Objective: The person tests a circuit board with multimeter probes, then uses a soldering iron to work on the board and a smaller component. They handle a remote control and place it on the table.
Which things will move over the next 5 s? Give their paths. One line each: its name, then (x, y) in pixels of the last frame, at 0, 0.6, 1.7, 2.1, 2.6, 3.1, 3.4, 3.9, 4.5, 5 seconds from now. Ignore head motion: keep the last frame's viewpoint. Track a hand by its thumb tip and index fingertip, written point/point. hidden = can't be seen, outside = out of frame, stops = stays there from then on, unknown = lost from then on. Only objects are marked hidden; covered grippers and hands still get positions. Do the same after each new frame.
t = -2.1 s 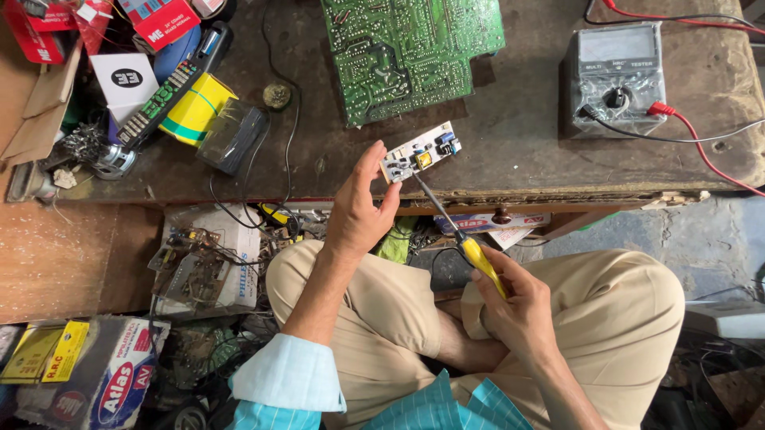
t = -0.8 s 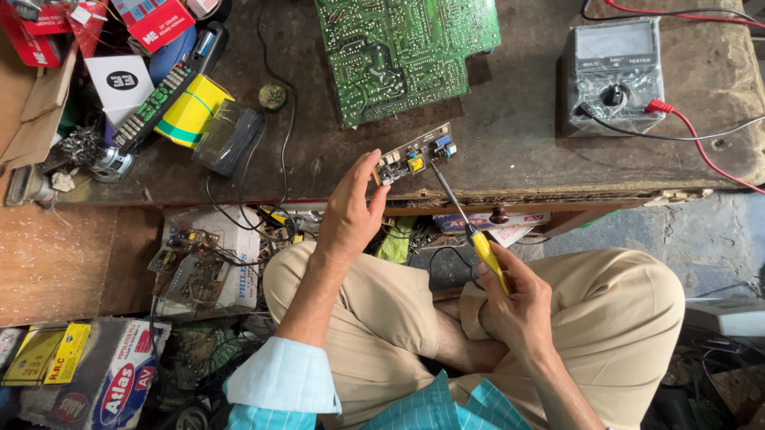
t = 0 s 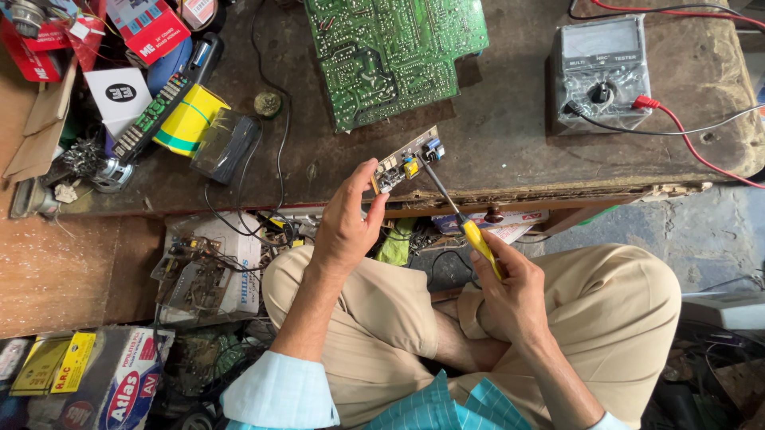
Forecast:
small narrow circuit board: (406, 160) (406, 155) (406, 156) (385, 146) (381, 148) (412, 159) (448, 190) (425, 179) (415, 178) (417, 178)
yellow-handled soldering iron: (469, 227) (507, 230) (514, 232) (517, 233) (515, 233) (529, 229) (524, 146) (510, 108) (487, 103) (484, 105)
left hand: (384, 196)/(370, 161) (382, 184)/(368, 148) (402, 169)/(389, 156) (356, 145)/(391, 152) (352, 146)/(389, 154) (380, 163)/(405, 171) (407, 178)/(423, 187) (396, 164)/(413, 183) (390, 158)/(411, 187) (397, 163)/(402, 194)
right hand: (476, 255)/(483, 232) (508, 259)/(517, 234) (516, 262)/(526, 236) (518, 262)/(528, 236) (516, 263)/(527, 237) (514, 251)/(525, 226) (483, 194)/(504, 161) (461, 151)/(486, 132) (445, 144)/(471, 129) (443, 145)/(468, 130)

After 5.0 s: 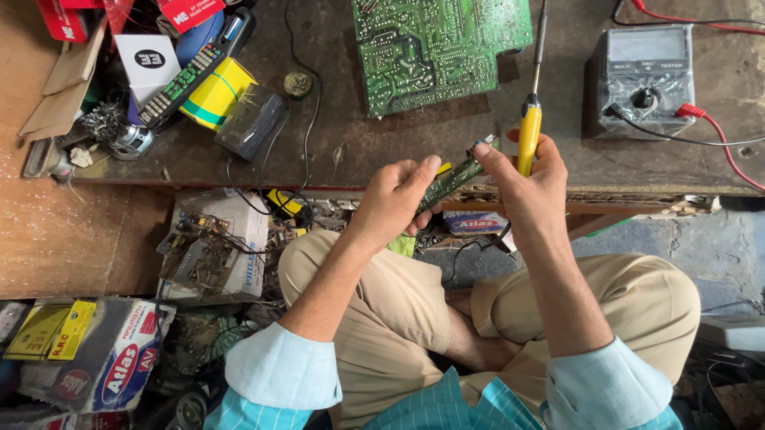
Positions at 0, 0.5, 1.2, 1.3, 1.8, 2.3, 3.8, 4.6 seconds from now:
small narrow circuit board: (452, 179) (480, 194) (496, 188) (496, 193) (515, 190) (419, 197) (517, 244) (404, 263)
yellow-handled soldering iron: (532, 112) (551, 117) (545, 146) (532, 151) (509, 183) (534, 213) (653, 239) (357, 120)
wooden drawer with round knob: (576, 205) (576, 205) (576, 205) (576, 205) (576, 205) (576, 205) (541, 213) (546, 240)
left hand: (434, 161)/(433, 194) (450, 202)/(458, 204) (455, 179)/(479, 182) (479, 192)/(488, 180) (495, 188)/(501, 174) (409, 181)/(426, 180) (513, 260)/(493, 237) (384, 242)/(421, 252)
right hand: (485, 149)/(508, 136) (521, 166)/(527, 132) (513, 184)/(514, 159) (513, 185)/(505, 174) (512, 197)/(498, 200) (524, 228)/(524, 211) (629, 253)/(614, 242) (380, 152)/(383, 117)

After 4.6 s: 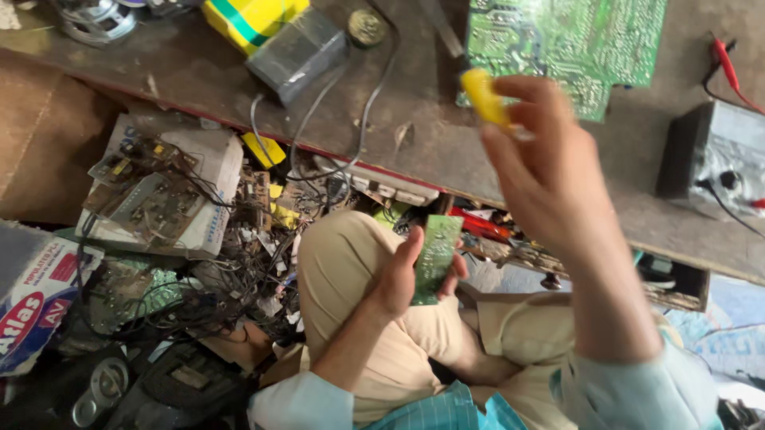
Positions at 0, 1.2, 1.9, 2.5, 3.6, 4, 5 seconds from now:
small narrow circuit board: (436, 258) (525, 226) (542, 196) (542, 164) (537, 170) stops
yellow-handled soldering iron: (476, 84) (620, 260) (619, 286) (585, 256) (537, 248) (529, 246) (539, 249)
left hand: (420, 230)/(456, 248) (499, 228)/(505, 210) (537, 155)/(556, 188) (550, 124)/(549, 145) (541, 135)/(541, 151) (545, 134)/(542, 152) (546, 136)/(543, 157)
right hand: (495, 136)/(509, 92) (612, 282)/(624, 255) (608, 312)/(633, 288) (576, 280)/(597, 263) (538, 270)/(549, 245) (532, 270)/(535, 243) (534, 274)/(553, 250)

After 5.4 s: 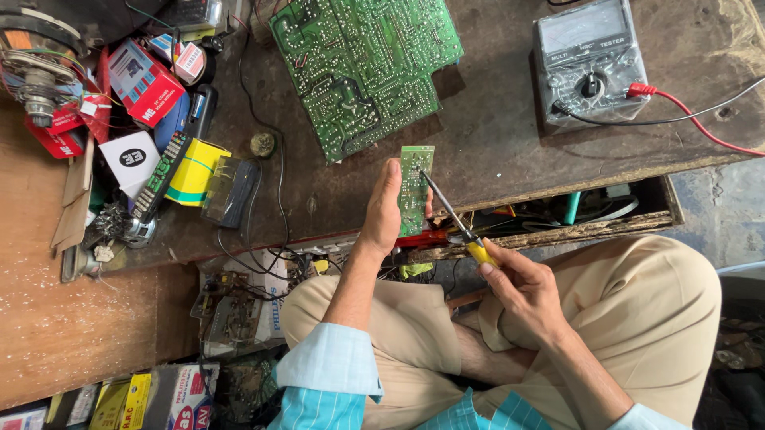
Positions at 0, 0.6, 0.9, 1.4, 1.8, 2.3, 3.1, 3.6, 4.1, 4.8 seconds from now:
small narrow circuit board: (415, 191) (403, 190) (631, 378) (614, 350) (602, 331) (420, 191) (422, 191) (421, 193) (420, 198) (428, 200)
yellow-handled soldering iron: (476, 248) (482, 246) (506, 242) (504, 248) (501, 242) (498, 248) (490, 248) (483, 249) (494, 252) (497, 255)
left hand: (392, 164)/(419, 171) (380, 166)/(412, 170) (527, 331)/(516, 296) (526, 337)/(518, 303) (527, 300)/(517, 269) (397, 163)/(421, 170) (398, 166)/(423, 173) (390, 172)/(417, 178) (403, 170)/(428, 177) (412, 170)/(437, 177)
right hand: (486, 270)/(484, 242) (494, 267)/(493, 239) (514, 265)/(519, 236) (512, 267)/(514, 240) (512, 271)/(512, 246) (508, 270)/(510, 243) (497, 267)/(502, 242) (494, 273)/(494, 248) (503, 277)/(504, 250) (504, 279)/(505, 253)

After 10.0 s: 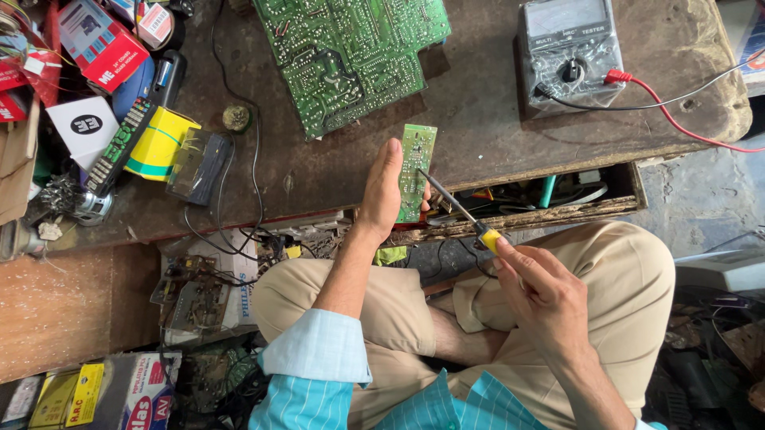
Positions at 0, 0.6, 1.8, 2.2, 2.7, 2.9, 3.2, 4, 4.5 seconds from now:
small narrow circuit board: (415, 172) (416, 180) (437, 150) (413, 170) stops
yellow-handled soldering iron: (488, 236) (509, 245) (548, 241) (584, 225) (508, 274) (518, 205) (539, 196) hidden hidden
black remote control with green buttons: (118, 146) (118, 146) (118, 146) (118, 146) (118, 146) (118, 146) (118, 146) (337, 191) (623, 214)
wooden drawer with round knob: (508, 215) (508, 215) (508, 215) (485, 228) (395, 198) (395, 198) hidden hidden hidden
left hand: (390, 142)/(419, 153) (399, 150)/(433, 170) (456, 154)/(424, 133) (455, 254)/(407, 188) (434, 196)/(393, 166) (427, 230)/(393, 196) (242, 227)/(193, 229) (329, 250)/(326, 229) (509, 287)/(504, 263)
right hand: (500, 265)/(499, 238) (515, 278)/(511, 247) (548, 269)/(562, 241) (545, 304)/(605, 248) (510, 328)/(531, 285) (502, 239)/(509, 222) (498, 189)/(503, 183) (506, 256)/(485, 239) (642, 175)/(617, 176)

